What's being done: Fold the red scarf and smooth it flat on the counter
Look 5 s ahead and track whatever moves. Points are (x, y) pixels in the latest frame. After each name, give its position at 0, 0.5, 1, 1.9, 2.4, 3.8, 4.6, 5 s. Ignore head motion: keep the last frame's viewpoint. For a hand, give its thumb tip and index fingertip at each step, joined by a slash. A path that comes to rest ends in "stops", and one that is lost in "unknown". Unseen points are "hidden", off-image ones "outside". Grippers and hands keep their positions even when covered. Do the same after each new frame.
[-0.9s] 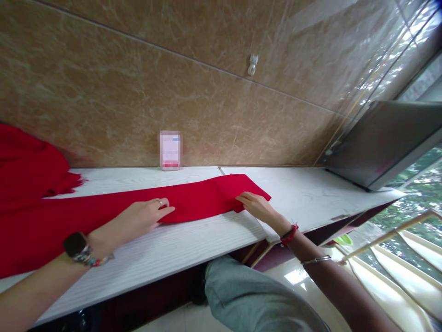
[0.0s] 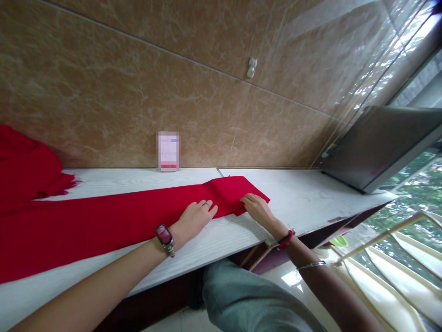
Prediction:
left hand: (205, 212)/(216, 210) (217, 213)/(223, 213) (242, 222)/(236, 210) (234, 216)/(235, 199) (230, 217)/(234, 220) (227, 214)/(231, 216) (215, 218)/(233, 209) (232, 221)/(234, 210)
right hand: (244, 202)/(239, 205) (248, 205)/(241, 205) (248, 206)/(243, 207) (248, 209)/(245, 212) (246, 212)/(242, 213) (250, 213)/(246, 214) (249, 212)/(245, 213) (238, 196)/(231, 193)

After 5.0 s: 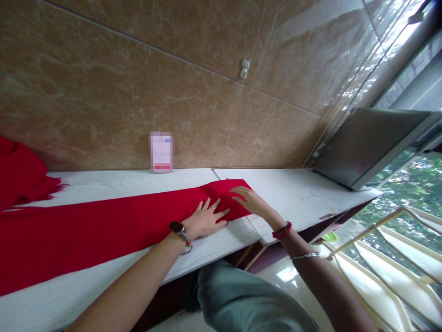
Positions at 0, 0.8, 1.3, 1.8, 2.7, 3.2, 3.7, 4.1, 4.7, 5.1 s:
long folded red scarf: (142, 221) (146, 222) (147, 221) (146, 222) (141, 217) (145, 217) (146, 224) (149, 224) (149, 226) (153, 221)
left hand: (227, 222)/(229, 211) (229, 228)/(231, 213) (229, 229)/(231, 213) (227, 223)/(228, 210) (201, 206)/(197, 195) (190, 201)/(186, 193) (163, 195)/(153, 190) (163, 196)/(153, 190) (162, 196)/(154, 190) (178, 203)/(175, 194)
right hand: (233, 197)/(227, 193) (225, 192)/(217, 188) (222, 192)/(215, 185) (228, 189)/(224, 180) (207, 199)/(203, 188) (227, 187)/(225, 179) (169, 157)/(170, 144) (167, 154)/(168, 143) (172, 170)/(173, 156) (201, 205)/(196, 195)

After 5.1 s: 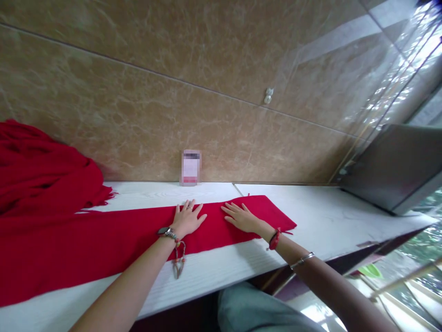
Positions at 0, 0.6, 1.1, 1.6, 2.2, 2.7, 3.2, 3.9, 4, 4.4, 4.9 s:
left hand: (206, 215)/(202, 205) (209, 216)/(208, 205) (210, 218)/(208, 208) (213, 221)/(213, 210) (213, 221)/(213, 210) (212, 214)/(212, 207) (199, 232)/(200, 215) (187, 238)/(183, 218) (188, 238)/(183, 217) (187, 237)/(182, 217) (184, 237)/(179, 216)
right hand: (227, 218)/(221, 208) (235, 205)/(231, 196) (257, 201)/(254, 196) (231, 215)/(226, 206) (253, 206)/(251, 197) (229, 248)/(222, 232) (216, 248)/(208, 234) (202, 236)/(196, 223) (210, 233)/(203, 222) (211, 229)/(205, 218) (212, 232)/(205, 224)

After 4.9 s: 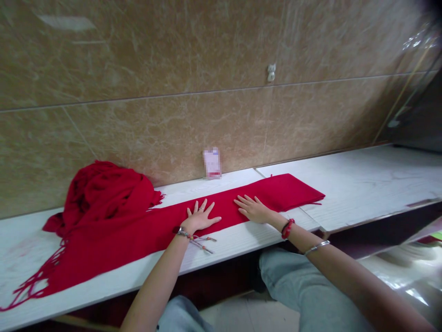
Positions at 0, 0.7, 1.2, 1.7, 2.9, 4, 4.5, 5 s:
left hand: (220, 217)/(213, 203) (204, 207)/(199, 200) (202, 206)/(192, 200) (203, 228)/(202, 212) (194, 234)/(198, 231) (198, 238)/(207, 235) (197, 229)/(203, 225) (195, 217)/(197, 205)
right hand: (242, 211)/(235, 206) (208, 207)/(205, 199) (238, 195)/(235, 191) (225, 220)/(220, 208) (218, 227)/(209, 228) (213, 234)/(209, 236) stops

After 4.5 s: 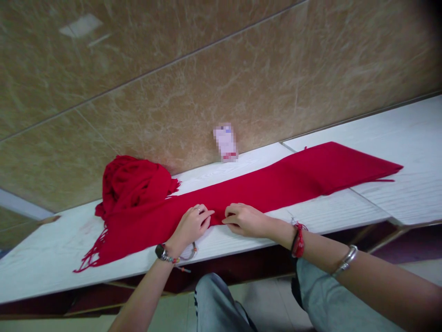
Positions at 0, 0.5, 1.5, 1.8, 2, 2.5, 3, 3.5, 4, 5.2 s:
left hand: (210, 217)/(217, 213) (209, 203)/(211, 191) (206, 205)/(208, 194) (219, 213)/(231, 204) (206, 202)/(209, 192) (194, 232)/(204, 221) (196, 225)/(202, 222) (193, 225)/(203, 225) (202, 212)/(209, 208) (216, 185)/(220, 187)
right hand: (228, 223)/(225, 226) (229, 223)/(224, 225) (228, 223)/(226, 226) (229, 223)/(226, 226) (228, 222)/(226, 227) (221, 227)/(215, 224) (213, 219)/(211, 220) (212, 220)/(212, 224) (221, 200)/(216, 197) (235, 164)/(233, 152)

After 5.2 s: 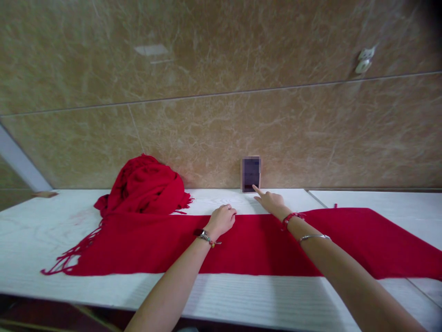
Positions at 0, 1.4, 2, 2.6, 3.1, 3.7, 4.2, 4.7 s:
left hand: (233, 215)/(236, 217) (207, 270)/(218, 248) (194, 255)/(215, 254) (208, 252)/(214, 251) (206, 257)/(214, 260) (212, 268)/(223, 249) (210, 267)/(216, 264) (208, 275)/(218, 251)
right hand: (256, 198)/(257, 184) (226, 275)/(219, 246) (235, 261)/(220, 255) (234, 255)/(229, 252) (234, 263)/(227, 259) (234, 268)/(225, 265) (235, 268)/(225, 264) (233, 278)/(221, 263)

